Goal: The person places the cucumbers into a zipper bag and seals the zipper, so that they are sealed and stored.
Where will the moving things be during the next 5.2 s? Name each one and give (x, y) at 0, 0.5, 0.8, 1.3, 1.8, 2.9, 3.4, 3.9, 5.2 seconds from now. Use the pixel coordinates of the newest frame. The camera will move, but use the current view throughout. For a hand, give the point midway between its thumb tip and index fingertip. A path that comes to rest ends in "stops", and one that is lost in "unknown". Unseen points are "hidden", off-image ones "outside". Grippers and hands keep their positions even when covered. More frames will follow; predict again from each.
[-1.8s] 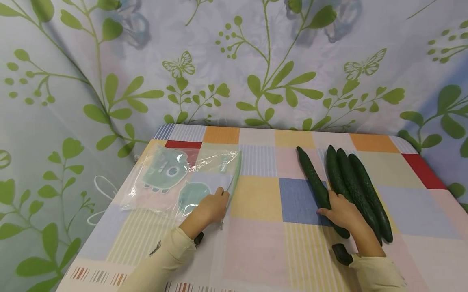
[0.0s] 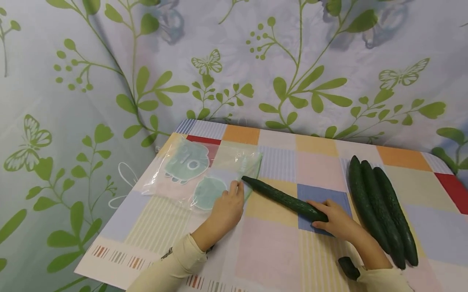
clear zipper bag with dinosaur print: (201, 175) (198, 176) (200, 177) (209, 175) (200, 179) (217, 174) (212, 175) stops
dark green cucumber: (287, 200) (289, 199) (276, 190) (244, 171) (227, 166) (234, 161) (218, 159) (216, 161) (219, 163)
left hand: (245, 193) (243, 190) (245, 192) (253, 195) (248, 194) (265, 193) (264, 193) (258, 195) (261, 211)
right hand: (314, 214) (319, 212) (307, 202) (274, 182) (256, 172) (260, 172) (247, 162) (245, 163) (260, 167)

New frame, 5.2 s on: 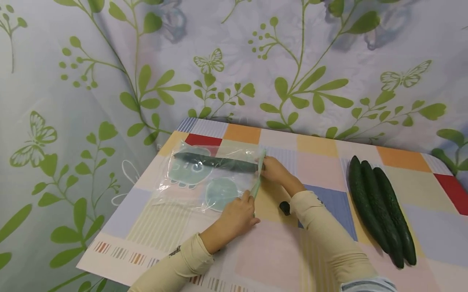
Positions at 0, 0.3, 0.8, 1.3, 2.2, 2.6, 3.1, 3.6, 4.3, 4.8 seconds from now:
dark green cucumber: (363, 204) (363, 204) (363, 204) (365, 194) (362, 199) (359, 195) (341, 192) (315, 188) (286, 189) (260, 181)
right hand: (259, 167) (279, 166) (331, 172) (364, 194) (365, 205) (369, 203) (353, 203) (336, 201) (311, 199) (287, 188)

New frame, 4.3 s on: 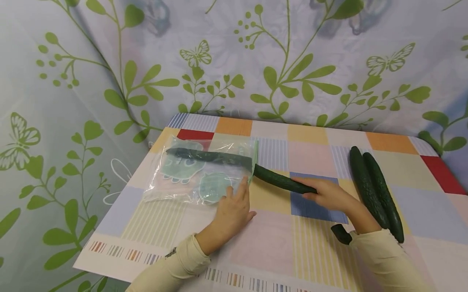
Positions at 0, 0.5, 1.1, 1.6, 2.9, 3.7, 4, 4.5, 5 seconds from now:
dark green cucumber: (275, 178) (249, 172) (220, 169) (205, 167) (202, 167) (211, 165) stops
dark green cucumber: (367, 190) (367, 190) (367, 190) (367, 190) (367, 190) (367, 190) (367, 190) (367, 190) (401, 183)
left hand: (254, 200) (254, 201) (252, 203) (251, 202) (253, 205) (259, 205) stops
right hand: (301, 188) (277, 178) (252, 176) (233, 171) (222, 172) (257, 174) (277, 172) (336, 160) (374, 165)

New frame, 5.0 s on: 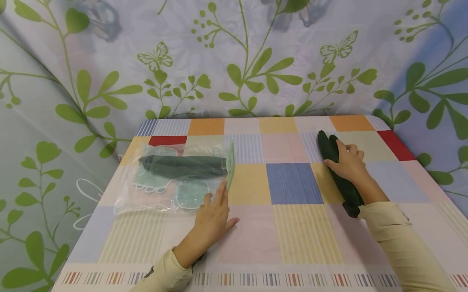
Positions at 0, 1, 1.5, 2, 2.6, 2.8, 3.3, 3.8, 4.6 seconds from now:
dark green cucumber: (335, 170) (334, 170) (333, 171) (312, 167) (264, 178) (251, 180) (211, 180) (190, 180) (176, 180)
right hand: (336, 149) (336, 169) (338, 174) (326, 175) (290, 184) (277, 184) (237, 181) (213, 179) (193, 181)

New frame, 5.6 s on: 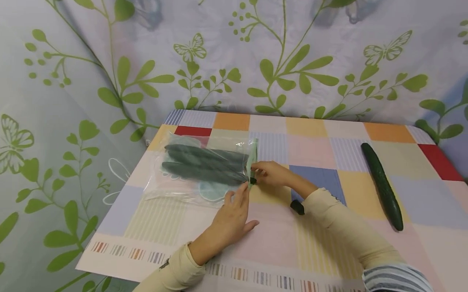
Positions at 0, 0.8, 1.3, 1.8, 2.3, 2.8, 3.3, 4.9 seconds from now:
dark green cucumber: (383, 185) (383, 185) (382, 184) (381, 183) (355, 180) (288, 185) (256, 179) (194, 168)
right hand: (256, 175) (362, 175) unknown

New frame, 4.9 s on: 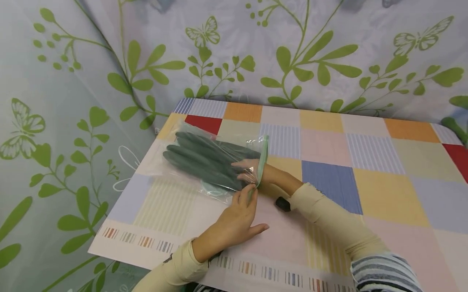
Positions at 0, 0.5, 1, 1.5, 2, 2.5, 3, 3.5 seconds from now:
left hand: (265, 209) (270, 208) (270, 205) (268, 204) (251, 206) (257, 205) (257, 201) (254, 201)
right hand: (236, 173) (257, 188) (256, 184) (257, 209) (259, 205) (261, 203) (262, 202) (264, 186)

